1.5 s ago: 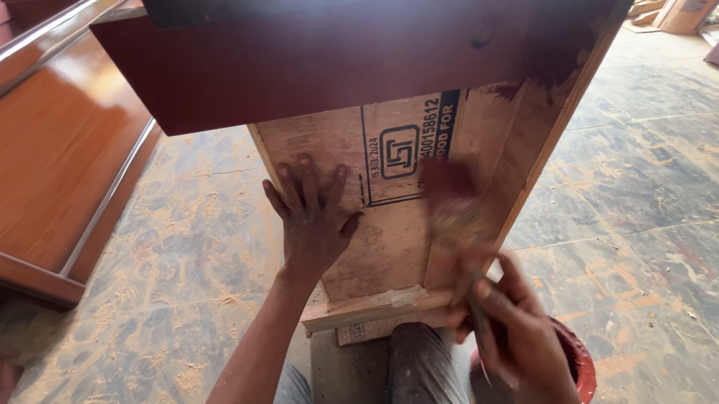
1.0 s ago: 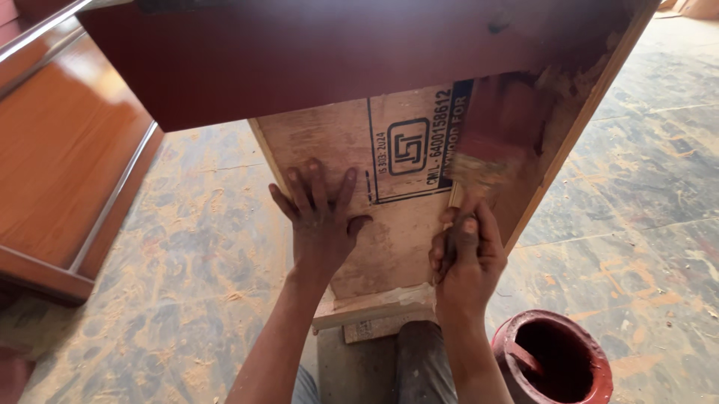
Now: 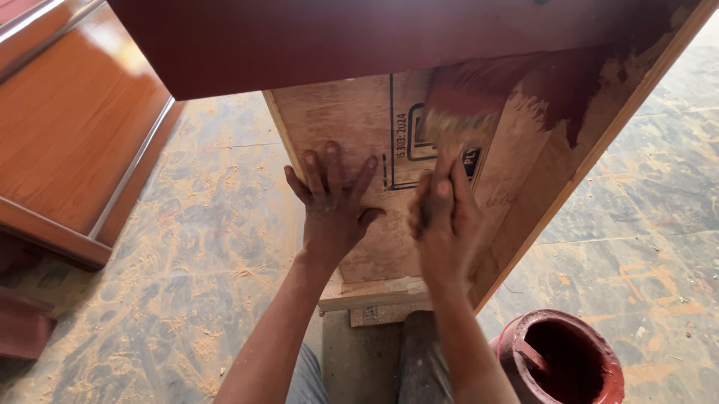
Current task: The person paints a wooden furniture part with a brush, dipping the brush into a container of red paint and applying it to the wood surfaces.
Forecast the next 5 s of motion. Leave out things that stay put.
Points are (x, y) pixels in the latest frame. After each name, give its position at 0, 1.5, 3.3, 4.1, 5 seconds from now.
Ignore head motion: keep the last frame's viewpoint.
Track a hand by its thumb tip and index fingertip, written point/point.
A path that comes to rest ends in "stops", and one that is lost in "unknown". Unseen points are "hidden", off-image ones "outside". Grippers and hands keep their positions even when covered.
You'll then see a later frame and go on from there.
wide paintbrush with wooden handle: (455, 129) (559, 377) (609, 361) (674, 367) (422, 206)
left hand: (384, 215)/(374, 165) (341, 226)/(339, 188) (318, 244)/(341, 217) unknown
right hand: (446, 186)/(440, 158) (597, 375)/(586, 354) outside/(661, 384) outside (504, 275)/(482, 245)

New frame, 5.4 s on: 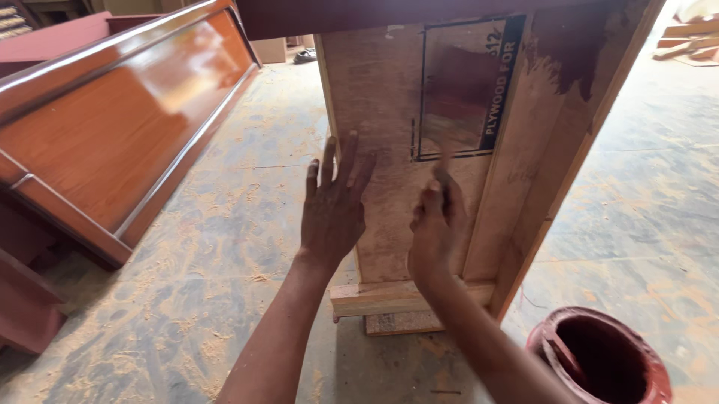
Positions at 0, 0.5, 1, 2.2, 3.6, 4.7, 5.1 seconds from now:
wide paintbrush with wooden handle: (449, 135) (465, 114) (492, 98) (445, 112) (371, 97) (260, 120) (306, 151)
left hand: (347, 199)/(371, 151) (351, 201)/(377, 160) (349, 200)/(374, 163) (279, 222)/(302, 181) (241, 224)/(249, 185) (256, 217)/(249, 190) (287, 230)/(288, 198)
right hand: (433, 177)/(427, 170) (448, 158)/(445, 137) (457, 152)/(449, 140) (414, 149)/(433, 127) (343, 151)/(360, 125) (260, 193)/(268, 164) (311, 216)/(318, 184)

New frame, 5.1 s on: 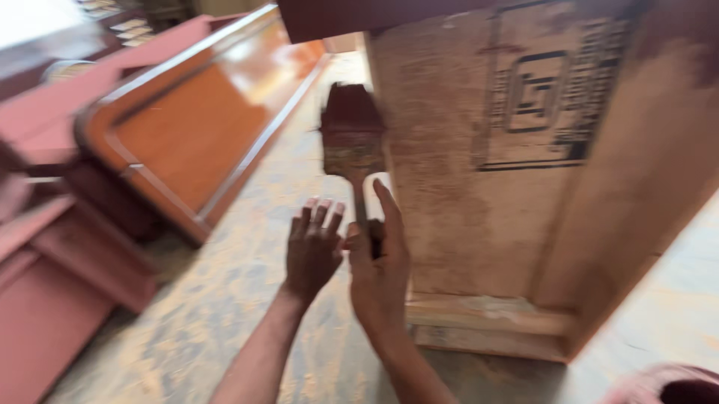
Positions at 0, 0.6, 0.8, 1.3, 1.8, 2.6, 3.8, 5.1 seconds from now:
wide paintbrush with wooden handle: (354, 160) (551, 199) (667, 156) outside outside hidden (613, 281) (592, 377)
left hand: (336, 235)/(338, 203) (458, 268)/(465, 259) (469, 270)/(480, 254) (493, 259)/(523, 232) (487, 257)/(517, 230) (484, 258)/(516, 230) (481, 257)/(518, 234) (489, 278)/(526, 266)
right hand: (353, 233)/(364, 197) (565, 198)/(559, 209) (675, 266)/(673, 225) outside outside outside (604, 292)/(610, 298) (605, 389)/(591, 368)

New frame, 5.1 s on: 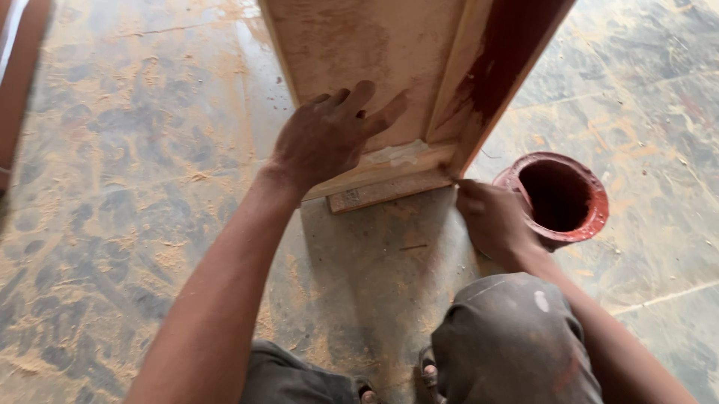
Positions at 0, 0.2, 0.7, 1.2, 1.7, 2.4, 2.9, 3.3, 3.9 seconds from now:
wide paintbrush with wooden handle: (463, 191) (615, 150) (564, 197) (555, 196) (626, 196) (449, 167) (469, 72) (436, 146) (434, 170)
left hand: (372, 123)/(407, 95) (371, 133)/(406, 109) (404, 168)/(447, 149) (397, 162)/(433, 138) (387, 165)/(422, 135) (477, 219)/(479, 209) (450, 120)/(451, 105) (426, 172)/(442, 135) (425, 186)/(421, 184)
right hand: (473, 196)/(461, 184) (652, 177)/(636, 181) (588, 168)/(587, 181) (550, 167)/(569, 184) (686, 157)/(675, 173) (515, 208)/(478, 192) (456, 234)/(507, 197) (458, 243)/(487, 202) (445, 248)/(449, 209)

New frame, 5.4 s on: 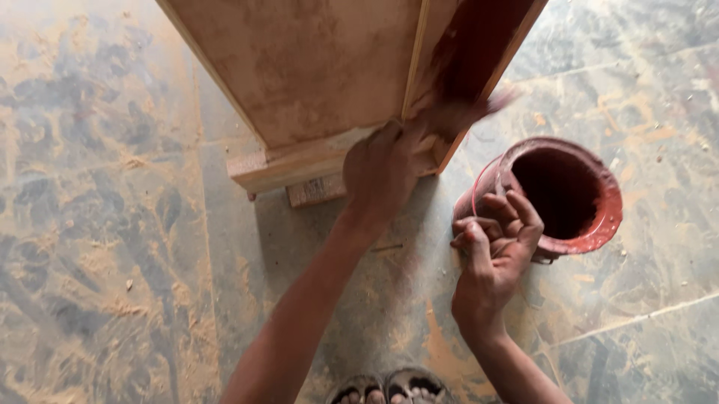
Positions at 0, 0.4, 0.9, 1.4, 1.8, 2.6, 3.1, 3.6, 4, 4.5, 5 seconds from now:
wide paintbrush with wooden handle: (436, 121) (445, 122) (402, 167) (412, 168) (422, 156) (426, 175) (430, 196) (429, 214) (619, 201) (552, 204) (633, 222)
left hand: (404, 147)/(417, 121) (409, 152)/(423, 128) (395, 194)/(395, 190) (402, 180)/(401, 194) (411, 164)/(404, 173) (411, 189)/(412, 190) (412, 206)/(410, 211) (426, 227)/(410, 211) (413, 211)/(411, 205) (360, 173)/(362, 145) (255, 61)/(251, 36)
right hand: (474, 223)/(511, 193) (470, 230)/(505, 200) (446, 244)/(473, 213) (428, 255)/(454, 219) (425, 257)/(447, 221) (411, 261)/(431, 220) (416, 265)/(438, 223) (433, 250)/(419, 212) (623, 210)/(621, 201) (559, 191)/(555, 190) (666, 212)/(652, 209)

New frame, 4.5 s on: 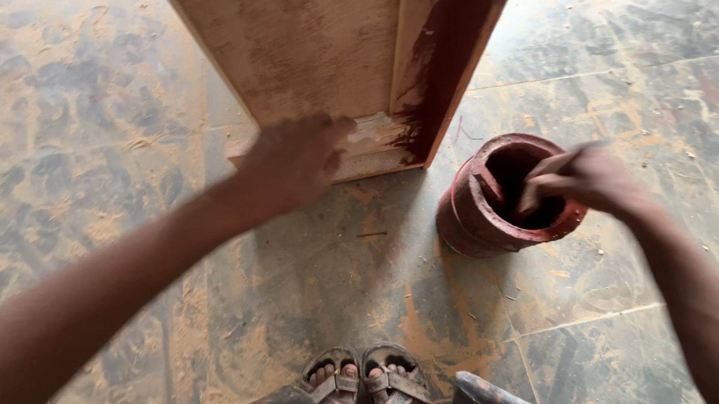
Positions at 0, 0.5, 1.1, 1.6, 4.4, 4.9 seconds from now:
wide paintbrush with wooden handle: (530, 199) (612, 223) (394, 137) (381, 134) (294, 136) (367, 125)
left hand: (343, 152)/(348, 129) (260, 51)/(257, 29) (266, 54)/(279, 19) (243, 68)/(262, 22) unknown
right hand: (536, 186)/(534, 186) (643, 214)/(632, 211) (400, 130)/(392, 124) (394, 138)/(387, 131) (306, 139)/(306, 144) (367, 156)/(366, 148)

